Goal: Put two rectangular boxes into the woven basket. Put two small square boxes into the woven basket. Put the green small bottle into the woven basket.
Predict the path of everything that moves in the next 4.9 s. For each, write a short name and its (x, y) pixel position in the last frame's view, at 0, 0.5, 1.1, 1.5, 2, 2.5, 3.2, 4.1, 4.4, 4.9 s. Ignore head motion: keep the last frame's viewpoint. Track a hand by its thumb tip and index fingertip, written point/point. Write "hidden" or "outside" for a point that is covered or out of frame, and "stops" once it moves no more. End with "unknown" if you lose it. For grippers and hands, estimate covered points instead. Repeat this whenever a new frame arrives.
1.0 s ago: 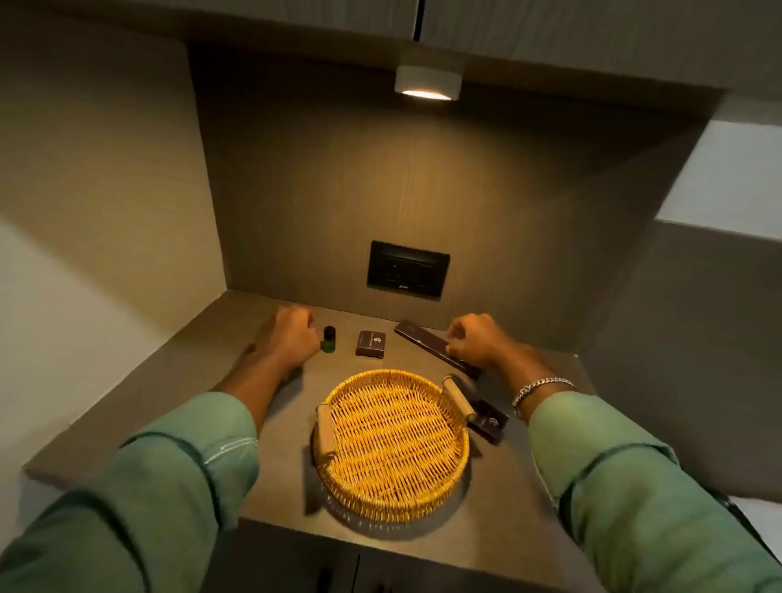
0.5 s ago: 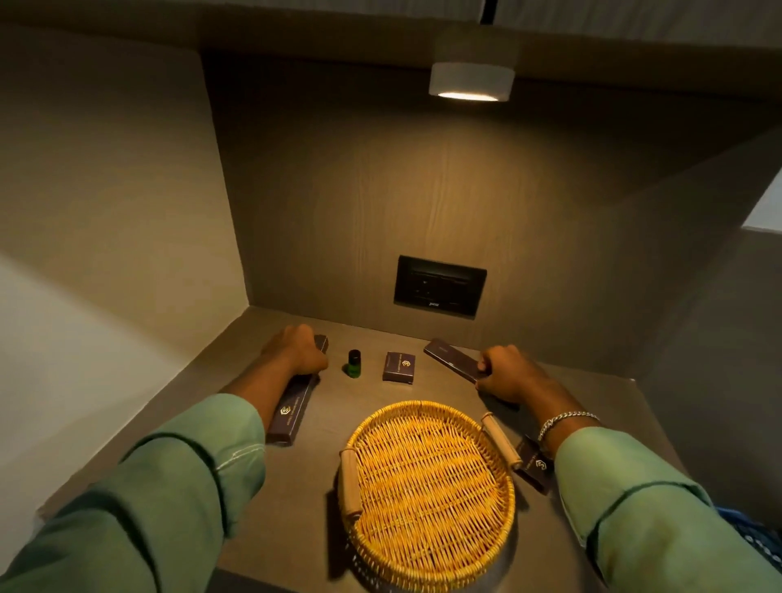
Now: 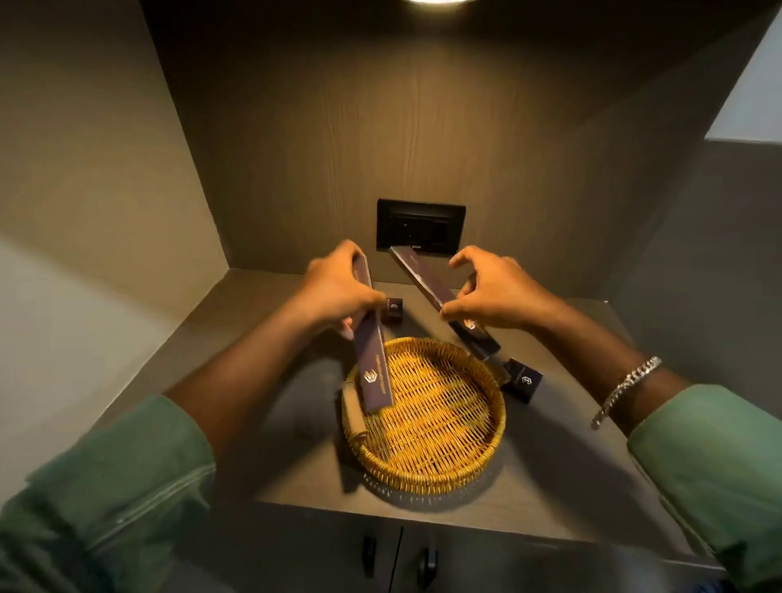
long brown rectangular box: (370, 336) (371, 388) stops
long brown rectangular box: (442, 300) (440, 353) (446, 357) (453, 374) stops
small square brown box: (392, 309) (392, 309) (392, 309) (399, 308) (409, 334) (416, 395) (411, 390) stops
small square brown box: (522, 380) (522, 380) (522, 380) (519, 379) (516, 377) (520, 377) (429, 441) stops
small green bottle: (343, 308) (343, 308) (343, 308) (343, 308) (343, 308) (343, 308) hidden (348, 306) (348, 291) (413, 350)
left hand: (383, 300)/(369, 263) (385, 353)/(367, 317) (409, 300)/(409, 267) (390, 322)/(398, 302) (400, 356)/(423, 318) (404, 395)/(441, 377) (411, 317)/(420, 294) (345, 296)/(352, 301) (343, 289)/(348, 284) (412, 340)/(420, 336)
right hand: (440, 312)/(447, 265) (439, 380)/(443, 367) (442, 382)/(447, 379) (498, 359)/(496, 354) (519, 379)/(522, 341) (520, 391)/(515, 358) (414, 454)/(429, 438) (483, 357)/(486, 349) (485, 359)/(485, 356) (486, 359)/(486, 356)

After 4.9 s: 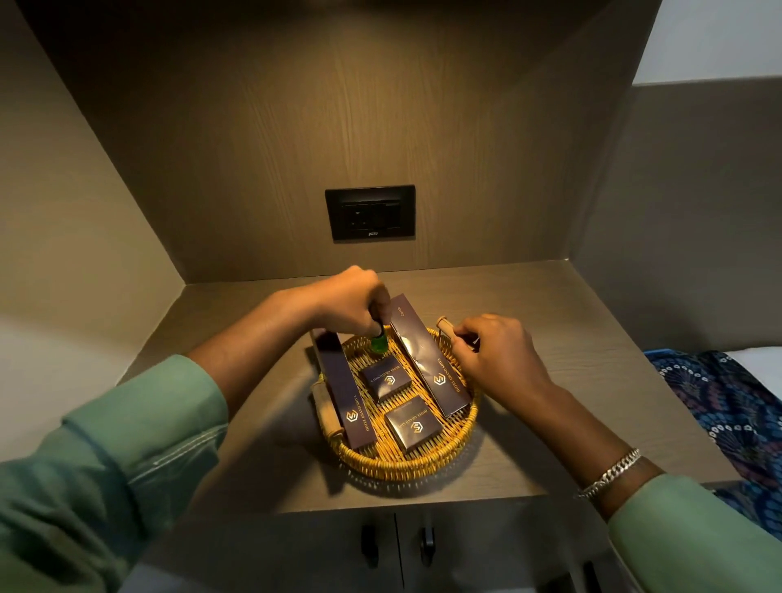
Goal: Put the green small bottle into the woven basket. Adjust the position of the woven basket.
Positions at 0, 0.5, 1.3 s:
left hand: (378, 329)/(386, 324) (373, 343)/(382, 330) (328, 388)/(317, 384)

